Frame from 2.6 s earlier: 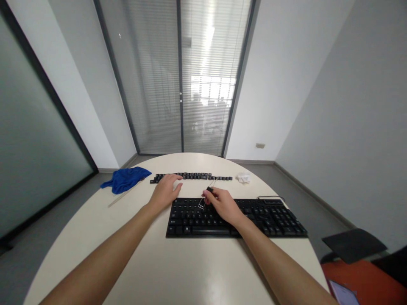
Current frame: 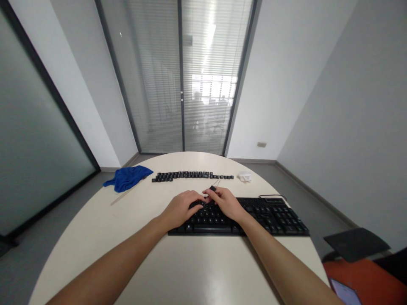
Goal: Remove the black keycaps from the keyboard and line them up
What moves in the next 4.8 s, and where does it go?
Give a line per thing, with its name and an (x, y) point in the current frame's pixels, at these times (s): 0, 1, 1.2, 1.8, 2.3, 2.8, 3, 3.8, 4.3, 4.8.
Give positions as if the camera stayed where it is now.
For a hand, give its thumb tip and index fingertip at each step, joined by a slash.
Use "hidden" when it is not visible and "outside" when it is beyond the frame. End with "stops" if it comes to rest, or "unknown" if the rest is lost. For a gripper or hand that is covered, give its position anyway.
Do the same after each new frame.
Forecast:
black keycap: (205, 202) (181, 171) (177, 176) (174, 179) stops
left hand: (203, 206)/(206, 202) (182, 174)/(183, 171) (179, 178)/(180, 175) (175, 181)/(176, 178) (176, 180)/(177, 177) (205, 209)/(209, 198) (208, 214)/(210, 199) (208, 215)/(212, 199) (206, 209)/(207, 198) (204, 205)/(206, 202)
right hand: (207, 190)/(204, 198) (205, 191)/(204, 199) (205, 191)/(204, 198) (205, 191)/(205, 201) (208, 190)/(206, 198) (209, 196)/(213, 205) (207, 201)/(215, 209) (212, 197)/(211, 204) (213, 192)/(209, 198) (209, 192)/(208, 199)

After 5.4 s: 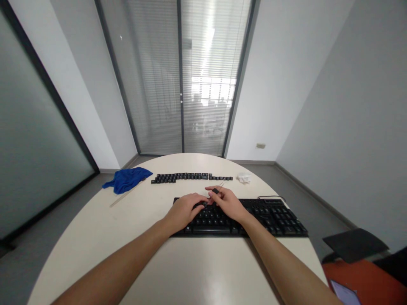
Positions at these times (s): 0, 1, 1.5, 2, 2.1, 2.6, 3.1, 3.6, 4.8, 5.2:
black keycap: (207, 202) (192, 162) (178, 179) stops
left hand: (203, 207)/(209, 204) (190, 165)/(193, 160) (179, 181)/(181, 179) (178, 183)/(180, 180) (178, 182)/(180, 180) (178, 182)/(180, 180) (177, 181)/(179, 180) (177, 182)/(179, 180) (204, 220)/(204, 198) (208, 217)/(210, 206)
right hand: (209, 193)/(205, 190) (208, 192)/(204, 192) (207, 192)/(204, 193) (207, 193)/(204, 194) (207, 193)/(205, 194) (207, 193)/(204, 194) (207, 193)/(205, 194) (208, 193)/(204, 194) (210, 198)/(210, 204) (207, 203)/(211, 208)

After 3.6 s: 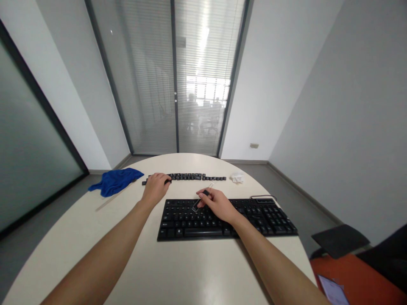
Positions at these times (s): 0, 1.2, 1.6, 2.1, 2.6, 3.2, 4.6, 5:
black keycap: hidden hidden hidden hidden (200, 206) (199, 206) (174, 179) (173, 180)
left hand: (169, 183)/(171, 181) (196, 222)/(197, 199) (200, 219)/(202, 208) (200, 214)/(202, 211) (199, 212)/(201, 207) (197, 210)/(200, 204) (176, 180)/(178, 178) (174, 183)/(176, 180)
right hand: (200, 194)/(197, 195) (201, 199)/(202, 205) (199, 205)/(203, 209) (200, 200)/(201, 209) (202, 195)/(201, 205) (202, 195)/(202, 204) (202, 193)/(201, 197) (202, 193)/(201, 197)

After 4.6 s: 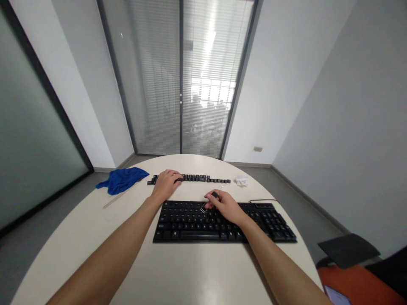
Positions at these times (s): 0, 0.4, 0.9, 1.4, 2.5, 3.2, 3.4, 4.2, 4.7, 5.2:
black keycap: hidden hidden hidden hidden hidden (206, 205) (205, 205) (209, 203) (193, 173) (183, 180)
left hand: (180, 181)/(183, 179) (179, 184)/(181, 181) (178, 183)/(180, 181) (187, 181)/(190, 178) (202, 213)/(209, 205) (202, 208)/(205, 205) (202, 208)/(204, 202) (207, 204)/(210, 202) (193, 175)/(195, 172) (183, 183)/(185, 180)
right hand: (207, 195)/(206, 199) (207, 195)/(206, 199) (207, 195)/(206, 200) (211, 194)/(211, 202) (207, 202)/(209, 210) (209, 196)/(207, 203) (209, 195)/(207, 202) (210, 193)/(206, 192) (208, 194)/(205, 197) (207, 195)/(205, 200)

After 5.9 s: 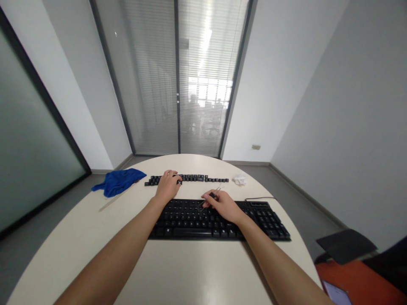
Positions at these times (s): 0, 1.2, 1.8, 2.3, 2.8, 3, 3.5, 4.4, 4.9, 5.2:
left hand: (180, 184)/(182, 181) (209, 235)/(215, 206) (207, 229)/(212, 204) (207, 224)/(212, 203) (207, 221)/(211, 208) (207, 221)/(212, 204) (207, 217)/(210, 210) (205, 212)/(208, 207) (209, 212)/(212, 209) (210, 207)/(212, 206)
right hand: (204, 195)/(202, 200) (210, 196)/(208, 204) (206, 200)/(206, 208) (205, 200)/(209, 210) (202, 205)/(209, 212) (207, 203)/(204, 201) (212, 197)/(214, 205) (211, 201)/(210, 205) (211, 199)/(212, 202) (211, 197)/(213, 199)

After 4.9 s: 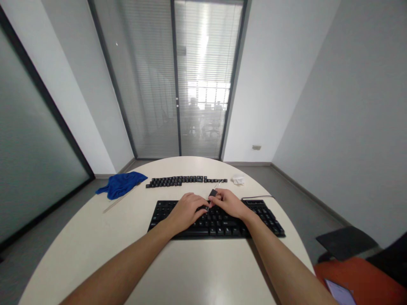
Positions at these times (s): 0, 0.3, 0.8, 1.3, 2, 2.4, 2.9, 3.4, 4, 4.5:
black wire keycap puller: (213, 193) (215, 192) (212, 193) (209, 194) (210, 194) (209, 194) (215, 194) (210, 198) (207, 199) (207, 197)
black keyboard: (215, 219) (215, 219) (215, 219) (215, 219) (215, 219) (215, 219) (215, 219) (211, 219) (207, 220) (208, 220)
black keycap: (207, 208) (208, 204) (195, 166) (186, 180) (184, 183) stops
left hand: (208, 211)/(211, 208) (208, 206)/(210, 205) (195, 169)/(196, 166) (186, 183)/(188, 180) (185, 184)/(186, 183) (184, 184)/(185, 181) (199, 195)/(201, 194) (203, 237)/(207, 206) (202, 232)/(203, 209) (204, 215)/(204, 212)
right hand: (209, 198)/(210, 201) (209, 196)/(211, 198) (207, 195)/(210, 199) (204, 198)/(206, 201) (204, 198)/(206, 201) (204, 198)/(206, 202) (210, 197)/(210, 199) (207, 204)/(206, 205) (204, 205)/(209, 210) (205, 203)/(205, 210)

